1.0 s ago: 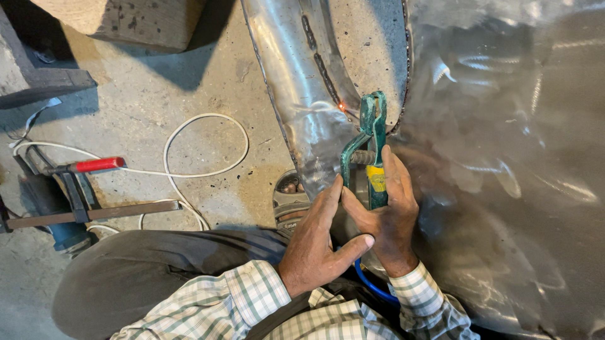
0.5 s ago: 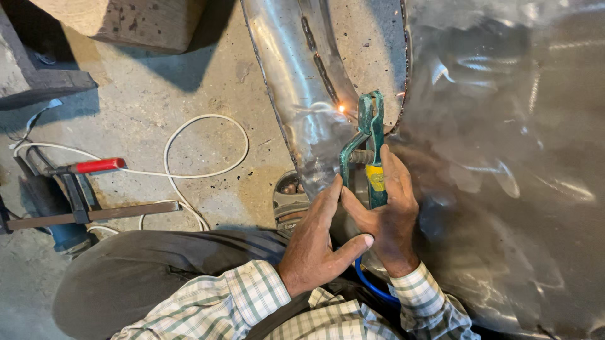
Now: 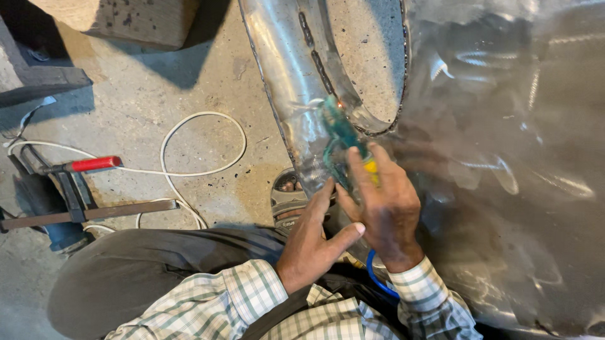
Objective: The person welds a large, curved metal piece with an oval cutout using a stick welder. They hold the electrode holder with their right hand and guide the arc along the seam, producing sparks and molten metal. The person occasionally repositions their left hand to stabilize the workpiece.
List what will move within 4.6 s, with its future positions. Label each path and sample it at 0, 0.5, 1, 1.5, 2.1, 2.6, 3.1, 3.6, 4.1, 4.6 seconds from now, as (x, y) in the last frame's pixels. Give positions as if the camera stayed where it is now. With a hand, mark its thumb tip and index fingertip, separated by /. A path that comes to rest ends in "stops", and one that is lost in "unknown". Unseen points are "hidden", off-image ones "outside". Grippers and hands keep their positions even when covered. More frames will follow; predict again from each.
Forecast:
green welding electrode holder: (348, 149) (376, 148) (372, 145) stops
left hand: (362, 231)/(327, 179) (367, 234)/(336, 175) (367, 236)/(336, 176) (366, 234)/(335, 175) (368, 240)/(341, 177) stops
right hand: (341, 187)/(358, 150) (347, 190)/(391, 142) (346, 186)/(386, 139) (344, 185)/(385, 138) (348, 188)/(389, 142) (347, 188)/(387, 143) (344, 183)/(381, 137) (351, 189)/(389, 142) (348, 190)/(384, 142) (348, 189)/(384, 142)

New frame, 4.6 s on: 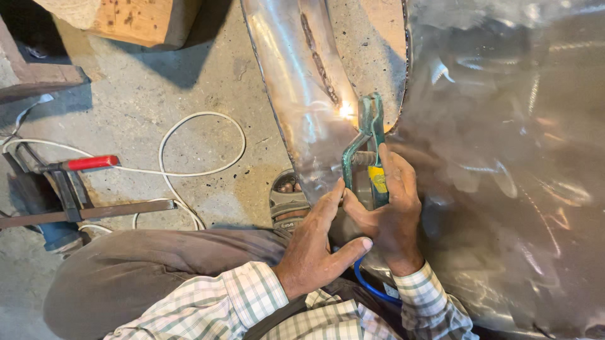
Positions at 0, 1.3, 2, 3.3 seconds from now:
green welding electrode holder: (372, 150) (380, 156) (375, 151) (365, 232)
left hand: (366, 244)/(336, 180) (368, 256)/(346, 185) (373, 251)/(344, 183) (338, 299)/(328, 275)
right hand: (348, 191)/(384, 145) (356, 192)/(390, 149) (353, 194)/(382, 146) (348, 291)/(384, 220)

